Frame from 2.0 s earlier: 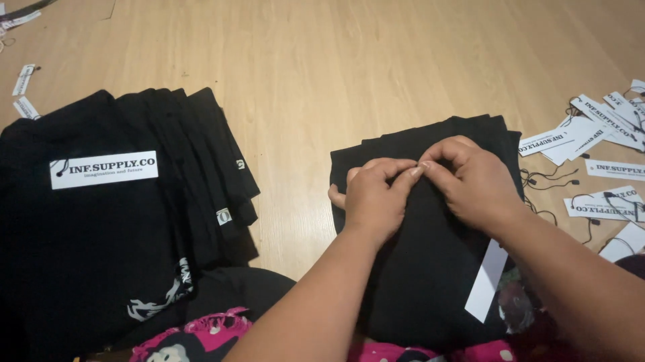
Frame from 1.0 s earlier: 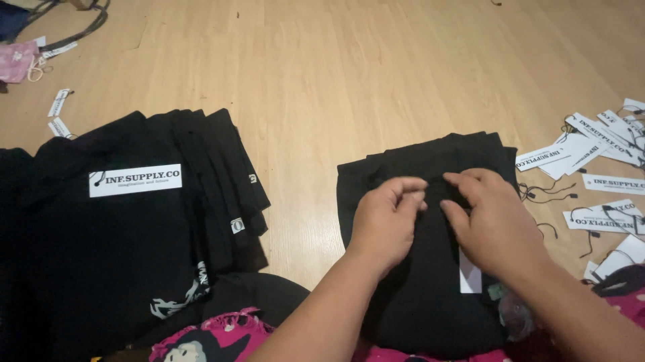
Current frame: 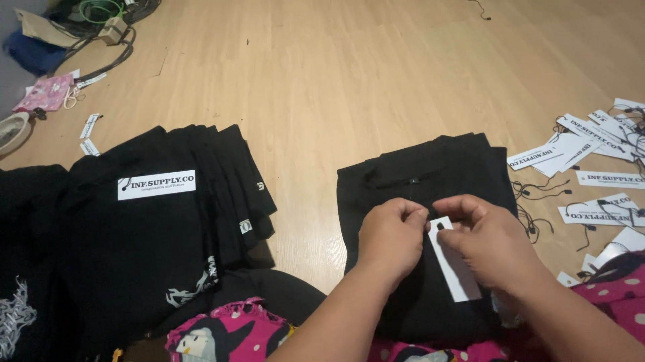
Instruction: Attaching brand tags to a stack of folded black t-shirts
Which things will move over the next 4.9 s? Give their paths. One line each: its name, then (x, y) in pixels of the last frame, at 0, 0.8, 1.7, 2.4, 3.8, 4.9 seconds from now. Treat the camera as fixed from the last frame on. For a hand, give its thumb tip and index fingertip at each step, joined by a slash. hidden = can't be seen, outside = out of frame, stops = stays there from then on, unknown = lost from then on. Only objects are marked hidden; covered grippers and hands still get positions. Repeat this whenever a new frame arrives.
white brand tag with black string: (455, 259) (443, 268) (449, 208) (445, 204) (435, 197) (429, 194)
left hand: (420, 212)/(429, 223) (420, 214)/(426, 222) (423, 164)/(433, 170) (418, 163)/(426, 168) (416, 163)/(418, 171) (406, 155)/(412, 169)
right hand: (443, 234)/(433, 212) (428, 227)/(433, 222) (432, 166)/(427, 164) (427, 158)/(425, 153) (423, 167)/(418, 164) (417, 164)/(421, 159)

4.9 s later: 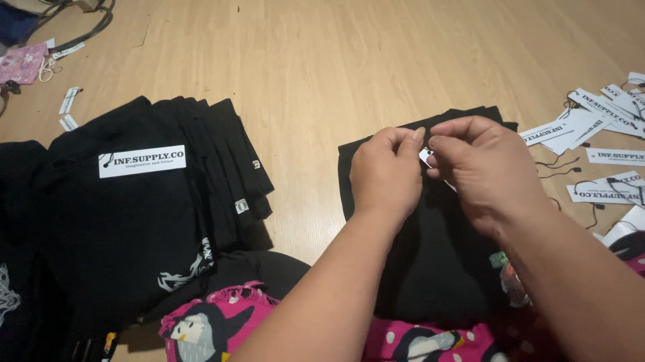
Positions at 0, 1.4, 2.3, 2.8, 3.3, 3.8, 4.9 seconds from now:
white brand tag with black string: (439, 173) (438, 168) (450, 164) (451, 164) (435, 166) (426, 159) (433, 169)
left hand: (417, 131)/(421, 147) (421, 136)/(427, 150) (426, 131)/(422, 145) (420, 133)/(418, 140) (422, 144)/(421, 144) (419, 146)/(421, 144) (401, 157)/(404, 159)
right hand: (428, 141)/(432, 135) (433, 142)/(438, 132) (434, 147)/(433, 118) (425, 147)/(431, 116) (435, 144)/(433, 129) (425, 147)/(424, 137) (437, 186)/(432, 170)

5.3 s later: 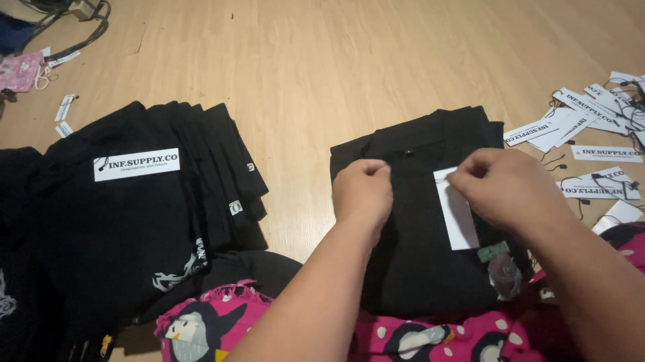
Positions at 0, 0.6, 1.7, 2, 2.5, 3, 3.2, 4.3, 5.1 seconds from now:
folded black t-shirt with green and orange print: (423, 221) (426, 219) (421, 222) (419, 222) (419, 221) (421, 224) (421, 222) (128, 205) (139, 197)
white brand tag with black string: (457, 208) (459, 214) (455, 225) (454, 226) (457, 218) (456, 225) (454, 224) (109, 223) (118, 215)
left hand: (380, 171)/(391, 168) (382, 193)/(349, 197) (375, 227)/(345, 222) (375, 233)/(346, 230) (369, 228)/(347, 232) (374, 223)/(353, 225) (353, 191)/(357, 216) outside/(20, 227) (24, 244)/(40, 242)
right hand: (455, 174)/(456, 185) (461, 180)/(502, 154) (461, 194)/(505, 193) (458, 194)/(511, 197) (476, 183)/(512, 180) (476, 189)/(509, 194) (461, 185)/(504, 185) (135, 190)/(164, 137) (142, 196)/(157, 149)

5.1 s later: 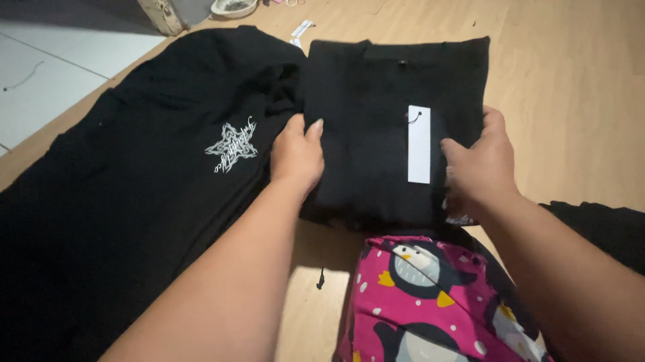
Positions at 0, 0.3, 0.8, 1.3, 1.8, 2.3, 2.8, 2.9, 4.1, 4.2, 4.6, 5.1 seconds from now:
folded black t-shirt with green and orange print: (391, 136) (388, 144) (365, 142) (364, 145) (356, 139) stops
white brand tag with black string: (419, 145) (414, 151) (386, 152) (383, 149) (375, 166) stops
left hand: (318, 122)/(311, 126) (311, 148)/(305, 158) (332, 141)/(292, 113) (382, 167)/(386, 130) (545, 237)/(544, 196) outside outside outside outside outside outside outside
right hand: (443, 141)/(471, 112) (437, 146)/(460, 140) (427, 145)/(464, 100) (384, 174)/(405, 140) (543, 242)/(571, 211) outside outside outside outside outside outside outside

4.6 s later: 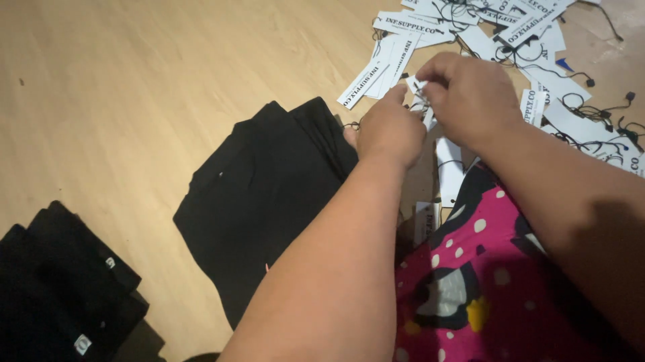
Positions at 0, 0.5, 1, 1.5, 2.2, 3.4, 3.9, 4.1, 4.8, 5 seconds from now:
white brand tag with black string: (421, 101) (373, 167) (273, 273) (265, 271) (245, 251) (244, 275) (209, 297) (210, 303) (271, 298) (268, 293)
left hand: (409, 121)/(405, 85) (360, 139)/(366, 135) (253, 239)/(261, 228) (239, 250)/(251, 236) (250, 260)/(253, 236) (198, 245)/(216, 258) (158, 278)/(182, 264) (160, 280)/(183, 280) (247, 246)/(253, 257) (231, 244)/(249, 248)
right hand: (432, 87)/(422, 78) (364, 121)/(352, 108) (257, 226)/(244, 215) (263, 225)/(243, 225) (237, 251)/(237, 204) (258, 214)/(249, 207) (249, 273)/(250, 272) (276, 198)/(286, 195) (235, 262)/(239, 262) (248, 274)/(238, 259)

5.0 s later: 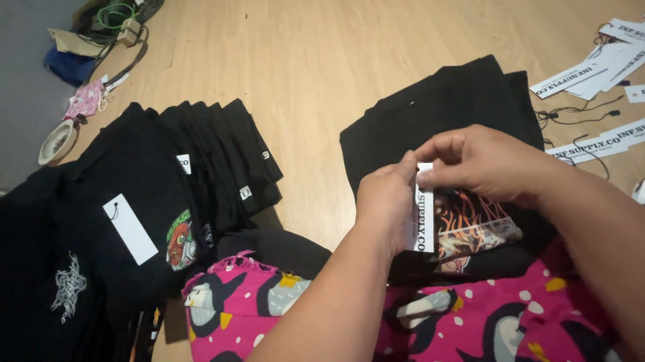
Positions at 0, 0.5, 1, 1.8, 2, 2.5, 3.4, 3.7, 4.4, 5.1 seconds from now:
white brand tag with black string: (423, 208) (417, 203) (394, 205) (421, 200) (424, 197) (417, 205) (420, 208) (422, 212) (415, 208) (413, 205)
left hand: (412, 152)/(421, 164) (411, 154)/(421, 161) (383, 159)/(390, 173) (415, 156)/(414, 154) (427, 143)/(423, 144) (421, 126)/(418, 111) (414, 108)/(413, 102) (417, 111)/(414, 114) (413, 128)/(415, 125) (423, 110)/(430, 117)
right hand: (420, 181)/(407, 170) (419, 171)/(405, 152) (419, 174)/(421, 185) (444, 128)/(439, 111) (451, 127)/(443, 121) (441, 130)/(441, 131) (429, 105)/(436, 110) (430, 108)/(435, 110) (441, 117)/(438, 115) (441, 109)/(436, 109)

